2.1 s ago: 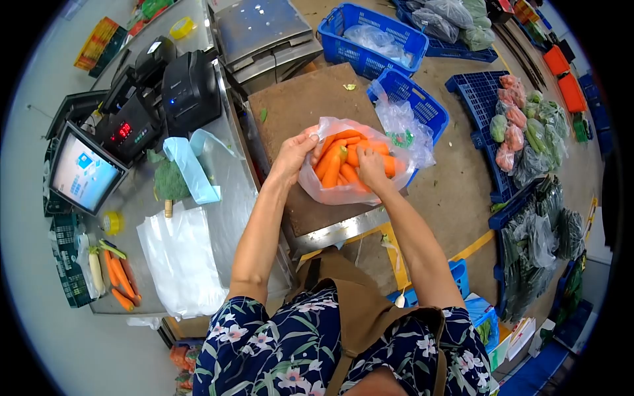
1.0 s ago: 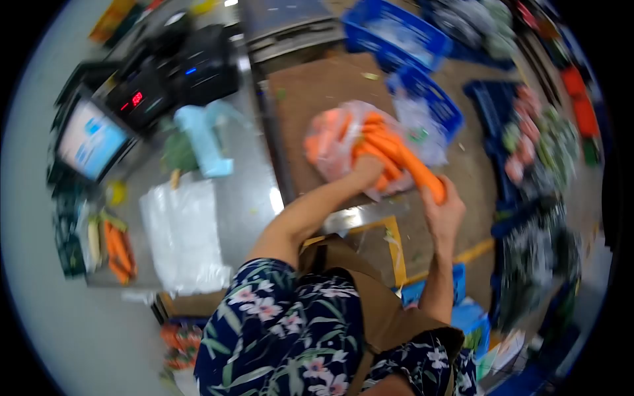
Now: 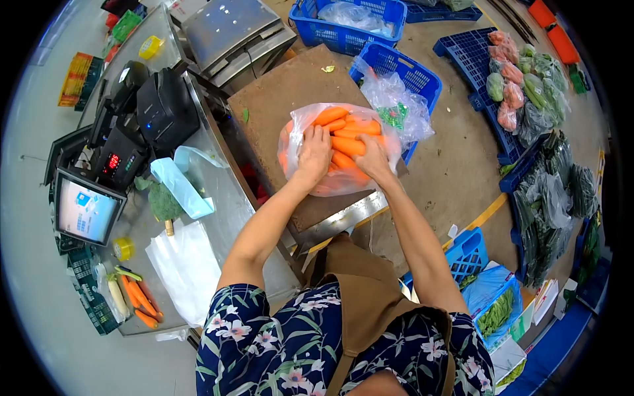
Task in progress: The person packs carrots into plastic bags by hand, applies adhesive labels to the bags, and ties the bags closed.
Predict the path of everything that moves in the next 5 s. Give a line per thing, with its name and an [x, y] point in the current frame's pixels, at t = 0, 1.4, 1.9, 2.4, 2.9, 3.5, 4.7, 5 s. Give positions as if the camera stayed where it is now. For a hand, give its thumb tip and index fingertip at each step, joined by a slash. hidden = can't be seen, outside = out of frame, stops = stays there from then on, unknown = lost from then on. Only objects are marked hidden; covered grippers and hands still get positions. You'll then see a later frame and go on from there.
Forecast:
thick carrot: hidden [433, 198] [378, 152] [441, 149] [449, 165] [425, 157] [336, 169] [336, 169]
thick carrot: hidden hidden hidden hidden hidden [367, 112] [292, 295] [266, 330]
left hand: [326, 149]/[328, 132] [356, 170]/[353, 159] [301, 156]/[297, 147] [322, 129]/[311, 121] [346, 129]/[342, 127] [373, 122]/[367, 105] [267, 292]/[273, 267] [238, 324]/[246, 308]
right hand: [358, 154]/[360, 140] [420, 209]/[418, 195] [370, 168]/[372, 153] [427, 164]/[423, 149] [433, 181]/[430, 160] [403, 154]/[424, 128] [320, 260]/[313, 231] [261, 342]/[259, 323]

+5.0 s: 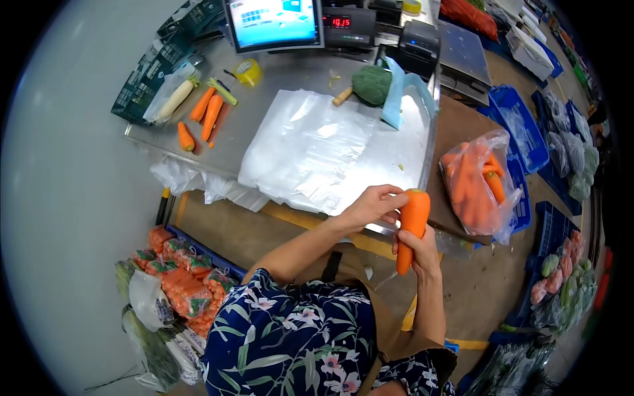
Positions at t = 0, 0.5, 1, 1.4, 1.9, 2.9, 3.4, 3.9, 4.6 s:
thick carrot: [412, 228] [233, 123] [192, 105] [191, 102] [264, 178] outside [357, 380] [376, 372] [396, 375]
tapered carrot: [185, 137] [182, 134] [194, 110] [191, 113] [240, 160] [373, 394] [375, 368] [395, 356] hidden
slender carrot: [211, 116] [211, 116] [204, 129] [197, 131] [251, 184] [354, 376] [362, 357] [388, 349] hidden
tapered carrot: [202, 104] [202, 104] [202, 104] [197, 100] [273, 150] [364, 392] [365, 368] [383, 360] hidden
small clear bag of carrots: hidden hidden hidden hidden [390, 368] [390, 368] [390, 368] [390, 368] outside
left hand: [405, 198]/[405, 197] [189, 139]/[180, 140] [184, 103]/[191, 104] [178, 110]/[193, 105] [219, 169]/[244, 163] outside [373, 384]/[371, 378] [397, 365]/[400, 364] [414, 373]/[417, 372]
right hand: [401, 233]/[401, 220] [228, 122]/[231, 120] [184, 110]/[193, 105] [183, 107]/[191, 101] [248, 185]/[275, 164] outside [360, 383]/[363, 376] [380, 375]/[380, 370] [400, 376]/[391, 374]

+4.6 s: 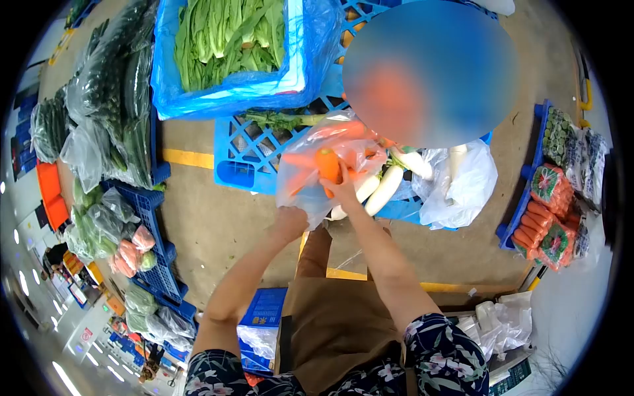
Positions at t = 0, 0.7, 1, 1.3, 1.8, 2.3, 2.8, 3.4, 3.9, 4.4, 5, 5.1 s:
small clear bag of carrots: [325, 166] [312, 136] [308, 150] hidden hidden hidden hidden hidden hidden hidden hidden hidden
left hand: [305, 226]/[298, 226] [265, 179]/[263, 180] [288, 186]/[285, 185] [348, 166]/[336, 157] [439, 15]/[417, 10] [351, 122]/[349, 112] [344, 339]/[342, 331] outside outside outside outside outside
right hand: [324, 178]/[338, 160] [359, 128]/[368, 110] [364, 218]/[353, 207] unknown

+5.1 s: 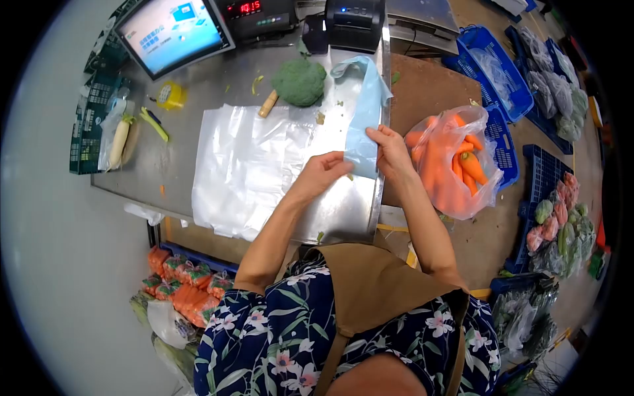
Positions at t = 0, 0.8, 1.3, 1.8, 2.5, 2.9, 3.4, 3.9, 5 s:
light blue label backing strip: [367, 119] [356, 123] [353, 126] [338, 109] stops
white adhesive label: hidden [344, 194] [457, 164] [523, 146] [481, 133] [460, 140] [502, 145] [497, 151] hidden
left hand: [346, 159]/[351, 160] [337, 170]/[343, 179] [338, 167]/[342, 172] [472, 143]/[466, 123] [482, 172]/[475, 182] [469, 175]/[463, 185] [457, 181]/[457, 190] [480, 183]/[481, 184] [479, 179]/[481, 181]
right hand: [368, 129]/[364, 128] [353, 193]/[350, 182] [365, 202]/[365, 197] [529, 149]/[529, 147] [485, 130]/[484, 129] [467, 137]/[473, 129] [501, 189]/[517, 188] [477, 191]/[480, 193] [504, 183]/[493, 176]

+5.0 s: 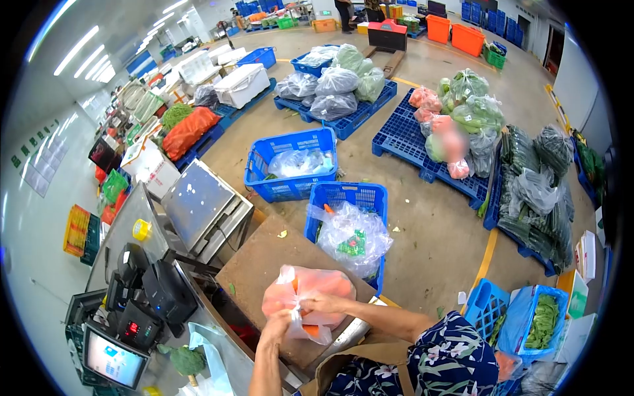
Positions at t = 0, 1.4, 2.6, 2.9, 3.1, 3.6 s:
large clear bag of carrots: [307, 300] [312, 301] [312, 299] [313, 299] [315, 299] [355, 301]
left hand: [297, 315]/[301, 313] [304, 310]/[306, 301] [296, 290]/[297, 288] [312, 319]/[311, 316] [318, 327]/[316, 321] [322, 318]/[336, 308]
right hand: [304, 302]/[296, 307] [306, 306]/[301, 305] [319, 334]/[324, 332] [312, 309]/[311, 313] [315, 310]/[313, 308] [388, 281]/[394, 280]

